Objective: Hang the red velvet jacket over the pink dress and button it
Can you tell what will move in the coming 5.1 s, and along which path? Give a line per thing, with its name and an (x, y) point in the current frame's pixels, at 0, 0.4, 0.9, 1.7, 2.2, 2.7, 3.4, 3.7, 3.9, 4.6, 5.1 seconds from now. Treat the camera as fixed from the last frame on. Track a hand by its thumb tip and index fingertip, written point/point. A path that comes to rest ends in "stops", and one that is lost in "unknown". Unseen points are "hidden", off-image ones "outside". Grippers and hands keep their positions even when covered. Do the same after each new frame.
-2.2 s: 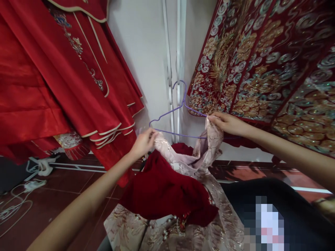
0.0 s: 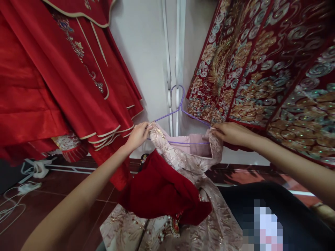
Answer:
red velvet jacket: (162, 192) (162, 192) (163, 192) (158, 149) (154, 153) (166, 133) (175, 133) (178, 131) (178, 130) (180, 128) (181, 130)
pink brocade dress: (181, 192) (182, 192) (182, 191) (180, 196) (175, 197) stops
left hand: (152, 127)/(152, 128) (153, 134)/(147, 125) (159, 166)/(158, 155) (160, 100)/(162, 104) (170, 115)/(170, 119) (167, 116)/(170, 115) (167, 121)/(171, 115) (161, 120)/(165, 115) (154, 119)/(155, 116) (132, 116)/(135, 111) (133, 118)/(138, 113)
right hand: (213, 131)/(214, 132) (212, 125)/(208, 128) (204, 115)/(204, 124) (200, 116)/(202, 128) (189, 133)/(183, 132) (185, 127)/(182, 129) (184, 121)/(183, 115) (186, 113)/(186, 111) (185, 116)/(184, 114) (211, 112)/(202, 108) (246, 126)/(231, 122)

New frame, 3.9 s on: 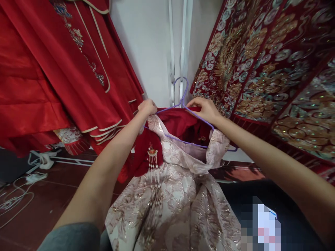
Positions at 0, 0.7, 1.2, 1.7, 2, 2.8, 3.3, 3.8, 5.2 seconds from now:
red velvet jacket: (181, 125) (183, 123) (184, 126) (184, 128) (179, 132) (177, 134) stops
left hand: (155, 114)/(156, 111) (133, 111)/(136, 105) (134, 113)/(140, 108) (152, 128)/(151, 124) (176, 139)/(177, 135) (166, 146)/(164, 140) (171, 136)/(171, 133) (178, 139)/(179, 137) (183, 144)/(184, 140)
right hand: (188, 111)/(187, 109) (215, 108)/(206, 103) (252, 123)/(236, 118) (218, 140)/(218, 133) (184, 148)/(186, 139) (185, 140)/(185, 134) (186, 138)/(185, 135) (184, 138)/(183, 134) (188, 139)/(186, 132)

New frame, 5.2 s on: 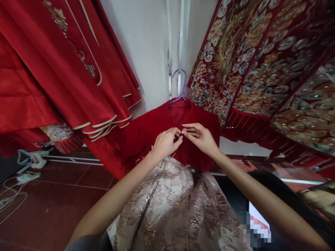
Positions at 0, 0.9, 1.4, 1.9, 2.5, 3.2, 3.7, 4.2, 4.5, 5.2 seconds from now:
left hand: (182, 139)/(182, 135) (154, 162)/(155, 159) (181, 168)/(185, 162) (163, 156)/(161, 152) (159, 149)/(158, 148) (161, 151)/(161, 149) (164, 152)/(163, 147) (162, 151)/(163, 147) (160, 152)/(160, 148) (160, 167)/(151, 153)
right hand: (187, 135)/(184, 128) (200, 149)/(203, 147) (165, 159)/(169, 154) (168, 151)/(169, 147) (164, 157)/(164, 153) (168, 151)/(167, 148) (169, 150)/(168, 147) (167, 148)/(167, 146) (169, 148)/(167, 147) (178, 169)/(180, 168)

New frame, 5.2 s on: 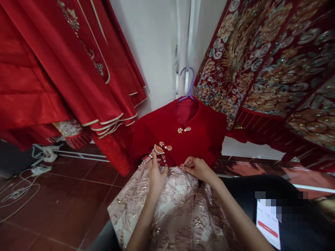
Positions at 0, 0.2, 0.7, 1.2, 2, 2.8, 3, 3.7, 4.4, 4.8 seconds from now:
left hand: (164, 165)/(155, 151) (165, 165)/(158, 151) (167, 163)/(165, 154) (167, 162)/(165, 154) (166, 159)/(166, 159) (160, 162)/(157, 158) (160, 162)/(158, 159) (168, 165)/(166, 164) (165, 147)/(164, 145) (164, 144)/(165, 145)
right hand: (182, 168)/(184, 167) (180, 166)/(184, 165) (180, 172)/(180, 168) (170, 159)/(171, 158) (171, 160)/(172, 160) (175, 158)/(177, 159) (180, 157)/(180, 158) (171, 161)/(173, 161) (175, 169)/(176, 168) (175, 169)/(176, 168)

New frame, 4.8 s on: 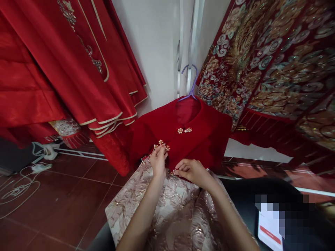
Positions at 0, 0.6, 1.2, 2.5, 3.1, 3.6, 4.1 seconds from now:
red velvet jacket: (180, 136) (182, 135) (180, 137) (181, 124) (192, 135) (182, 141) hidden
purple hanger: (190, 95) (190, 95) (190, 95) (185, 108) (183, 108) (185, 107) (186, 107)
left hand: (164, 145)/(165, 146) (187, 134)/(188, 132) (175, 131)/(177, 124) (147, 138)/(148, 138) (145, 159)/(144, 157) (129, 172)/(130, 173) unknown
right hand: (175, 172)/(176, 170) (189, 176)/(189, 174) (189, 123)/(196, 104) (192, 106)/(193, 100) (186, 91)/(196, 104) (187, 95)/(197, 106) (191, 105)/(194, 103)

